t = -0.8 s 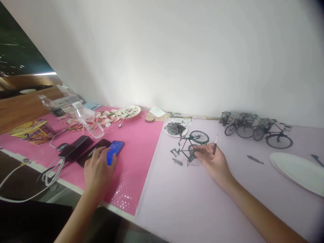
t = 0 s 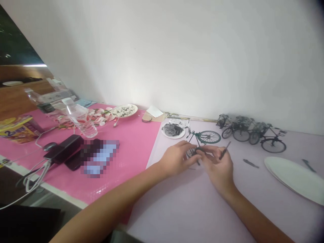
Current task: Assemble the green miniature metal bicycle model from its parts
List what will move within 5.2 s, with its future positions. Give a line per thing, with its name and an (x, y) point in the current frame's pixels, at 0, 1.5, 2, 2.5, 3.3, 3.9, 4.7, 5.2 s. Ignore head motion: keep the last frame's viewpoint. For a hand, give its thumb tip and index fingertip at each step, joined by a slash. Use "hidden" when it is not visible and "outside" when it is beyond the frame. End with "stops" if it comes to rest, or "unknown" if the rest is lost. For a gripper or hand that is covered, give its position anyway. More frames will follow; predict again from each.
green miniature bicycle frame: (198, 142) (188, 146) (190, 147) (186, 146) (187, 147) (187, 145) (187, 145) (176, 135)
small black screwdriver: (224, 151) (210, 155) (213, 155) (213, 155) (215, 157) (214, 156) (214, 153) (219, 149)
left hand: (201, 158)/(199, 149) (191, 151)/(192, 152) (196, 158)/(196, 154) (195, 154)/(190, 149) (194, 157)/(189, 151) (192, 151)/(187, 147) (194, 153)/(187, 150) (184, 142)/(176, 140)
right hand: (199, 151)/(213, 154) (195, 156)/(200, 160) (196, 156)/(203, 159) (196, 156)/(202, 158) (197, 157)/(202, 154) (196, 157)/(204, 157) (200, 154)/(209, 159) (231, 142)/(224, 144)

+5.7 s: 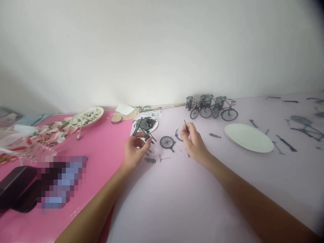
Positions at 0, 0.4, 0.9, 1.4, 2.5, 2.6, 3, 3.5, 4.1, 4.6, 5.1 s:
green miniature bicycle frame: (142, 133) (143, 132) (138, 129) (139, 129) (140, 131) (140, 131) (141, 131) (155, 136) (157, 138) (156, 140) (158, 138)
small black screwdriver: (187, 128) (190, 126) (189, 126) (188, 127) (191, 124) (189, 125) (187, 125) (181, 130) (187, 130) (171, 147) (170, 141)
loose miniature spoked wheel: (167, 142) (167, 142) (167, 142) (167, 142) (181, 128) (180, 130) (177, 131) stops
curved green mudguard: (179, 138) (179, 138) (179, 138) (183, 130) (187, 134) stops
left hand: (151, 138)/(145, 137) (151, 138)/(146, 135) (146, 135)/(141, 133) (146, 136)/(141, 134) (147, 137)/(143, 134) (147, 137)/(143, 135) (149, 138)/(144, 134) (160, 144)/(159, 140) (156, 142)/(156, 143) (162, 147)/(162, 143) (159, 147)/(162, 143)
right hand: (183, 131)/(184, 132) (182, 130)/(188, 133) (185, 131)/(188, 133) (185, 134)/(190, 134) (181, 133)/(191, 131) (180, 134)/(187, 132) (189, 125)/(186, 133) (169, 139)/(180, 138) (170, 138)/(185, 140) (166, 149)/(176, 152) (168, 142)/(170, 147)

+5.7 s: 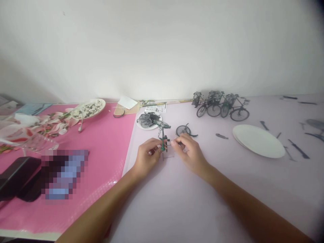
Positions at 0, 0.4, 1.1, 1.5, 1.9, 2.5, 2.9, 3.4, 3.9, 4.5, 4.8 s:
green miniature bicycle frame: (164, 138) (163, 138) (163, 138) (162, 138) (161, 137) (154, 134) (150, 132) (150, 132) (156, 137) (157, 139) (158, 140)
small black screwdriver: (175, 141) (175, 142) (175, 144) (175, 143) (177, 142) (170, 148) hidden hidden hidden hidden hidden
small flat dark bicycle part: (154, 158) (154, 158) (154, 158) (154, 158) (154, 158) (154, 158) (154, 158) (156, 156) (162, 146) stops
left hand: (163, 147)/(167, 142) (161, 148)/(168, 143) (161, 148)/(168, 143) (162, 148)/(168, 143) (162, 146)/(166, 140) (157, 139)/(157, 134) (154, 136)/(153, 133) (153, 136)/(152, 133) (159, 143)/(159, 139) (160, 145)/(161, 140) (160, 146)/(162, 142)
right hand: (174, 142)/(175, 148) (174, 142)/(176, 148) (178, 140)/(175, 137) (179, 139)/(173, 139) (176, 142)/(173, 137) (170, 148)/(168, 148) (159, 168)/(152, 166) (164, 157)/(158, 159) (168, 151)/(163, 145) (169, 151)/(163, 147) (168, 152)/(163, 148)

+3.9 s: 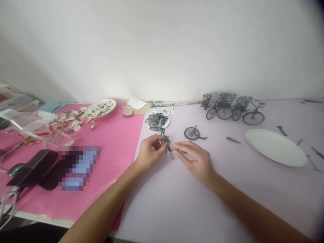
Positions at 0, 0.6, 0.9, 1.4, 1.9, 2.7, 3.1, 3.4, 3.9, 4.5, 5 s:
green miniature bicycle frame: (165, 137) (167, 139) (167, 140) (167, 139) (164, 137) (158, 133) (158, 133) (159, 134) (164, 135) (166, 138) (168, 139)
curved green mudguard: (200, 138) (200, 138) (200, 138) (200, 138) (200, 136) (202, 128) (182, 139) (173, 147) (170, 150) (175, 149) (174, 147)
left hand: (168, 143)/(168, 139) (169, 146)/(170, 141) (169, 146)/(171, 143) (171, 145)/(171, 141) (168, 141)/(168, 139) (160, 135)/(161, 133) (158, 135)/(160, 131) (159, 135)/(161, 132) (167, 140)/(168, 137) (168, 141)/(170, 139) (172, 144)/(173, 142)
right hand: (177, 152)/(174, 146) (178, 152)/(173, 147) (177, 152)/(173, 148) (179, 152)/(174, 143) (200, 136)/(202, 136) (208, 128)/(203, 128) (193, 141)/(185, 140) (187, 150)/(177, 150) (184, 149)/(176, 153) (179, 150)/(173, 147) (180, 148)/(175, 147)

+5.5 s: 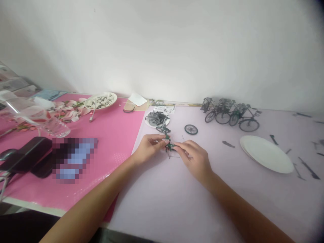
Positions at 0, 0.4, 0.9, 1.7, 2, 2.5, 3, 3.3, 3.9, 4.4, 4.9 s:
small black screwdriver: (176, 150) (176, 150) (176, 150) (176, 150) (176, 150) (176, 150) (176, 150) (177, 150) (184, 141) (180, 143) (180, 144)
curved green mudguard: (172, 146) (173, 147) (173, 148) (172, 149) (169, 150) (161, 149) (159, 148) (159, 149) hidden hidden hidden
left hand: (169, 141)/(171, 139) (170, 144)/(173, 142) (173, 145)/(175, 146) (171, 144)/(174, 137) (171, 142)/(173, 135) (167, 135)/(166, 133) (165, 134)/(164, 132) (164, 134)/(164, 131) (167, 137)/(167, 134) (169, 141)/(172, 138) (169, 141)/(171, 138)
right hand: (177, 148)/(173, 145) (179, 147)/(174, 144) (179, 149)/(176, 148) (172, 155)/(171, 143) (170, 156)/(171, 142) (188, 138)/(186, 138) (187, 139)/(185, 140) (176, 150)/(175, 151) (185, 144)/(181, 140) (182, 147)/(178, 143) (181, 147)/(177, 144)

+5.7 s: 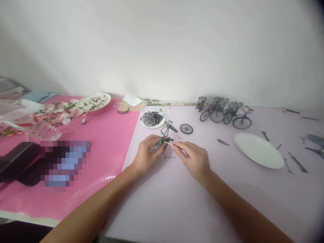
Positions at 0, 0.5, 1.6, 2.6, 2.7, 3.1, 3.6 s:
green miniature bicycle frame: (164, 138) (165, 138) (164, 138) (173, 136) (173, 136) (172, 135) (169, 134)
right hand: (175, 146)/(173, 146) (173, 149)/(176, 149) (174, 146)/(178, 153) (177, 142)/(176, 138) (177, 142)/(175, 139) (178, 141)/(178, 140) (174, 145)/(175, 140)

